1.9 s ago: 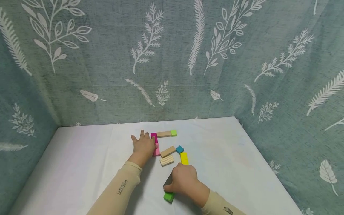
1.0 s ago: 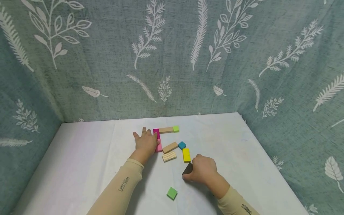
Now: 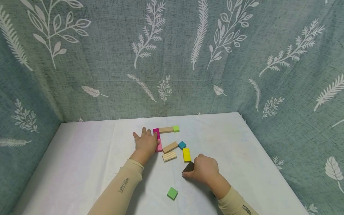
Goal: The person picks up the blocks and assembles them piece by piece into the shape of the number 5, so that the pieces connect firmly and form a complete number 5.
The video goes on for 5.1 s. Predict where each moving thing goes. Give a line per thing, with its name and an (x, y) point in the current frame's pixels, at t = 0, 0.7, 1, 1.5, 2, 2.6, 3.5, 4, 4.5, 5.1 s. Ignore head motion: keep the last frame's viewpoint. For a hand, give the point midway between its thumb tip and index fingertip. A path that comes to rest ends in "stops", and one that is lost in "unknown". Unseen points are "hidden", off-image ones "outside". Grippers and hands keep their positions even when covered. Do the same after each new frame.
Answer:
pale striped wooden block: (169, 156) (169, 156) (169, 156) (169, 156) (169, 156) (169, 156) (169, 156) (169, 167) (171, 169) (179, 173)
left hand: (154, 137) (154, 137) (151, 137) (154, 136) (157, 141) (155, 138) (165, 158) (155, 152) (156, 168) (160, 174)
right hand: (186, 172) (184, 162) (186, 162) (185, 164) (185, 163) (184, 163) (182, 161) (172, 171) (166, 171) (175, 175)

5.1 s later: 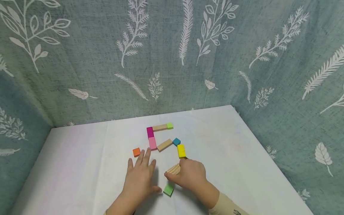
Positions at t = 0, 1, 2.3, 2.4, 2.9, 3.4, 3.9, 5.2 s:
pale striped wooden block: (174, 170) (180, 182) (175, 177) (175, 176) (174, 175) (176, 173) (176, 173) (179, 174)
left hand: (154, 173) (139, 168) (140, 172) unknown
right hand: (169, 173) (180, 178) (172, 174) (172, 174) (169, 174) (181, 154) (184, 164) (184, 165)

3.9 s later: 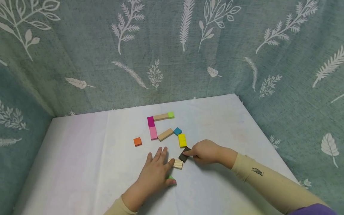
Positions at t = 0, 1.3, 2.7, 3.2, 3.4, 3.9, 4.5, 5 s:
left hand: (171, 170) (174, 171) (175, 171) (176, 172) (176, 172) (175, 172) (161, 165) (164, 180)

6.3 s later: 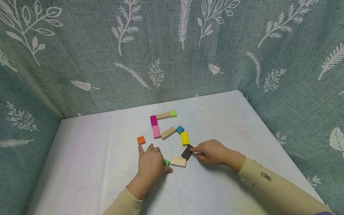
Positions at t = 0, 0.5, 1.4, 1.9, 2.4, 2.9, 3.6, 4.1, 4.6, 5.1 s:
orange square block: (141, 140) (141, 140) (141, 140) (141, 140) (141, 140) (141, 140) (143, 144) (149, 149) (155, 153) (159, 152)
left hand: (161, 168) (161, 166) (158, 160) (161, 163) (158, 160) (159, 162) (135, 145) (142, 149) (149, 152) (153, 151)

